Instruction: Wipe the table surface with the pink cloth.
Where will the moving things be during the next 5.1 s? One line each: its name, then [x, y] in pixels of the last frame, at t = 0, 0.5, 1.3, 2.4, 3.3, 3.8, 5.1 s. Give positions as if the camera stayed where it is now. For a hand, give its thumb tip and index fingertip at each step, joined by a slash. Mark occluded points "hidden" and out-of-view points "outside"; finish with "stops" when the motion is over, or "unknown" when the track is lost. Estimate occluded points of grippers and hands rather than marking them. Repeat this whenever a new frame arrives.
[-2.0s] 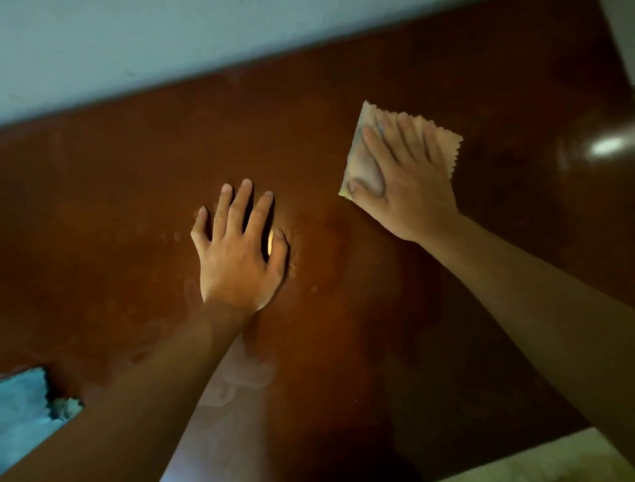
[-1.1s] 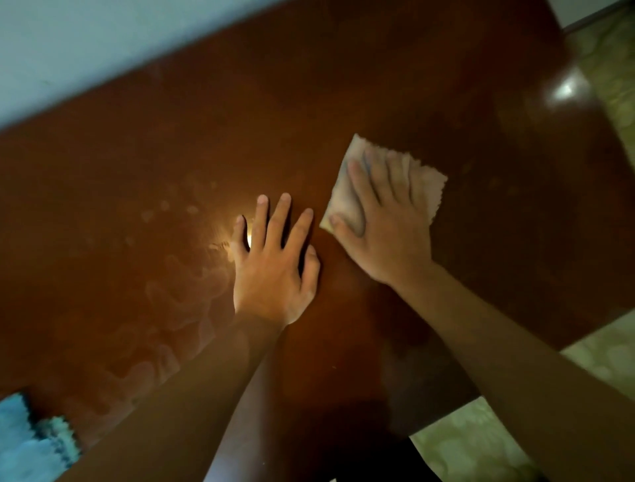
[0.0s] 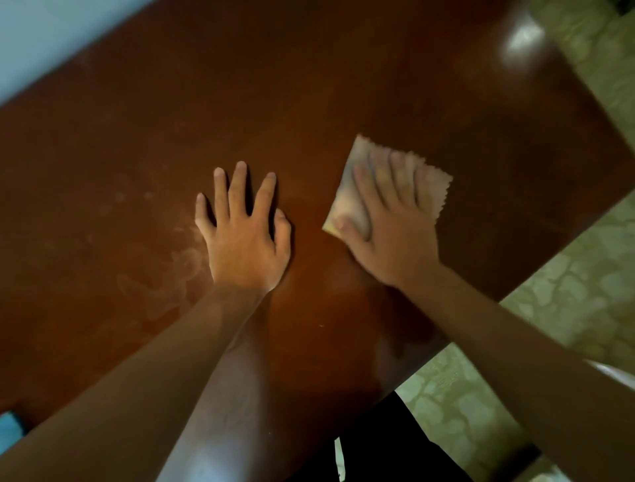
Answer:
pink cloth: [387, 197] [441, 197] [427, 281] [472, 218] [434, 184] [415, 173] [416, 51]
left hand: [276, 209]/[265, 176] [347, 224]/[346, 188] [348, 224]/[347, 187] [348, 224]/[345, 187] [349, 222]/[343, 188] [339, 159]/[326, 121] [334, 149]/[316, 116]
right hand: [342, 215]/[364, 162] [394, 210]/[423, 162] [382, 296]/[398, 246] [426, 227]/[444, 182] [390, 206]/[395, 157] [371, 197]/[374, 151] [369, 70]/[376, 26]

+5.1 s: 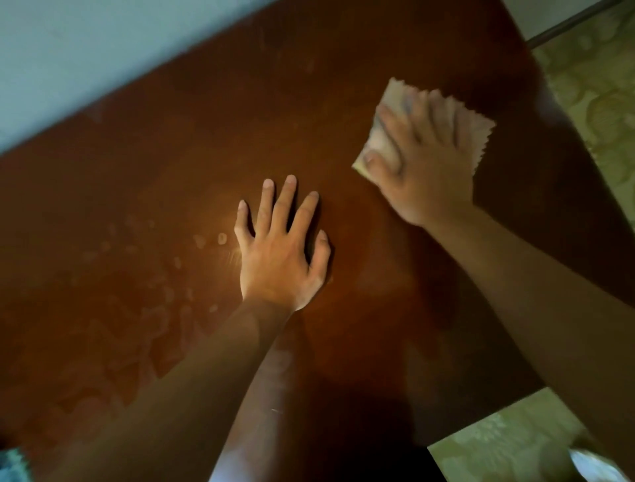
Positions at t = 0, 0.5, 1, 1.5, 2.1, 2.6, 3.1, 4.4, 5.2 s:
pink cloth: [425, 139] [386, 135] [334, 109] [290, 60] [336, 41] outside outside [429, 165] [538, 151]
left hand: [319, 230]/[308, 191] [320, 228]/[309, 192] [273, 140]/[253, 111] [275, 144]/[250, 116] [277, 142]/[255, 115] [364, 133]/[350, 96] [364, 135]/[347, 101] [363, 137]/[351, 103] [408, 201]/[402, 164]
right hand: [371, 153]/[387, 106] [338, 150]/[348, 101] [285, 130]/[285, 86] [247, 82]/[241, 43] [289, 65]/[293, 36] outside outside [382, 181]/[390, 138] [491, 159]/[510, 115]

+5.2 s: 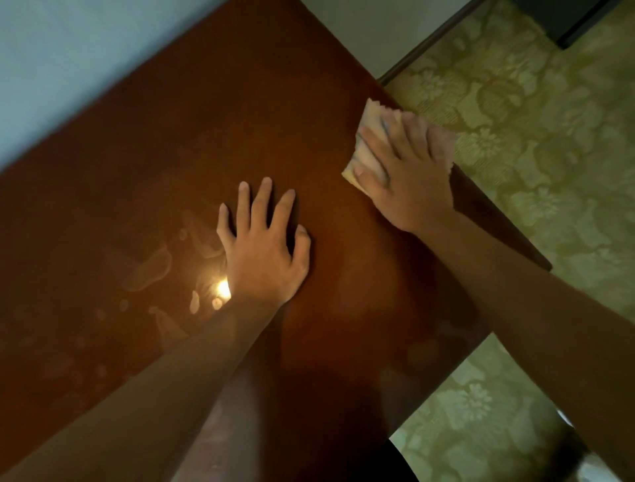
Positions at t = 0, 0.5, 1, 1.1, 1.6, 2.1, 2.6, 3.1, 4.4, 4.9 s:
pink cloth: [399, 154] [409, 186] [420, 225] [450, 197] [491, 230] [495, 263] [482, 280] [391, 318] outside [53, 440]
left hand: [298, 223]/[286, 190] [298, 225]/[285, 192] [311, 242]/[303, 209] [334, 255]/[329, 221] [372, 261]/[367, 228] [372, 263]/[365, 229] [373, 261]/[365, 229] [339, 305]/[336, 275] outside outside
right hand: [362, 169]/[370, 128] [366, 202]/[376, 162] [377, 241]/[383, 199] [414, 205]/[422, 165] [454, 230]/[468, 189] [451, 271]/[459, 231] [438, 293]/[446, 249] [359, 355]/[346, 315] outside outside/[8, 439]

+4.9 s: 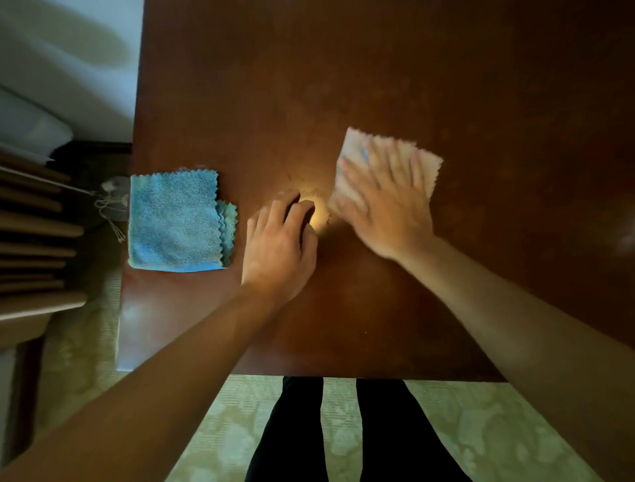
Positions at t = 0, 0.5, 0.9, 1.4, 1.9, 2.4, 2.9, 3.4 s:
pink cloth: [385, 181] [329, 170] [317, 211] [243, 135] [415, 155] [455, 293] [291, 303] [206, 313]
left hand: [306, 229]/[305, 207] [270, 226]/[273, 207] [227, 212]/[218, 183] [206, 213]/[191, 183] [305, 210]/[310, 181] [327, 232]/[338, 211] [201, 238]/[188, 206] [200, 235]/[191, 201]
right hand: [343, 196]/[348, 157] [291, 192]/[291, 152] [282, 232]/[281, 193] [204, 156]/[206, 125] [375, 159]/[389, 126] [413, 297]/[421, 259] [258, 334]/[249, 292] [161, 345]/[167, 309]

